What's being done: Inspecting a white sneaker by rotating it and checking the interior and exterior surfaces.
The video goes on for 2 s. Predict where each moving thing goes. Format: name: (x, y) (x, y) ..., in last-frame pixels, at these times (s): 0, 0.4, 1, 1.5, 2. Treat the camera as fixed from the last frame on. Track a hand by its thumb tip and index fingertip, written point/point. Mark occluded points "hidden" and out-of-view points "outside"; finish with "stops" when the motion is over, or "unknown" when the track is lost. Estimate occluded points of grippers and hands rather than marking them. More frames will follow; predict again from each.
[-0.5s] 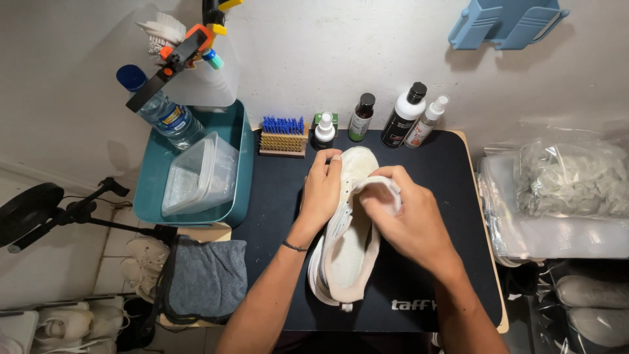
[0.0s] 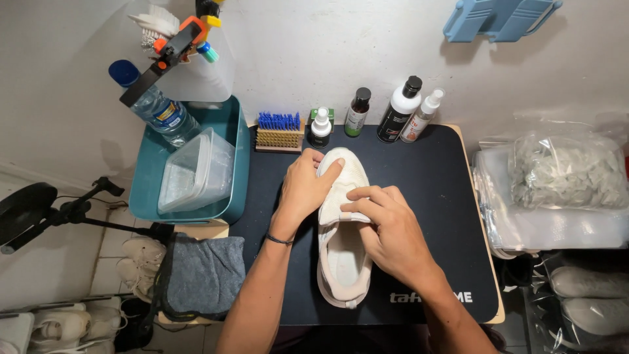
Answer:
white sneaker: (343, 226) (344, 228) (344, 233) (344, 234) (373, 238)
left hand: (341, 161)/(323, 161) (333, 145)/(332, 152) (322, 219)/(339, 206) (339, 233)/(345, 212) (382, 236)/(376, 239)
right hand: (366, 218)/(347, 215) (362, 226)/(356, 199) (373, 221)/(359, 213) (361, 232)/(361, 211) (407, 235)/(401, 254)

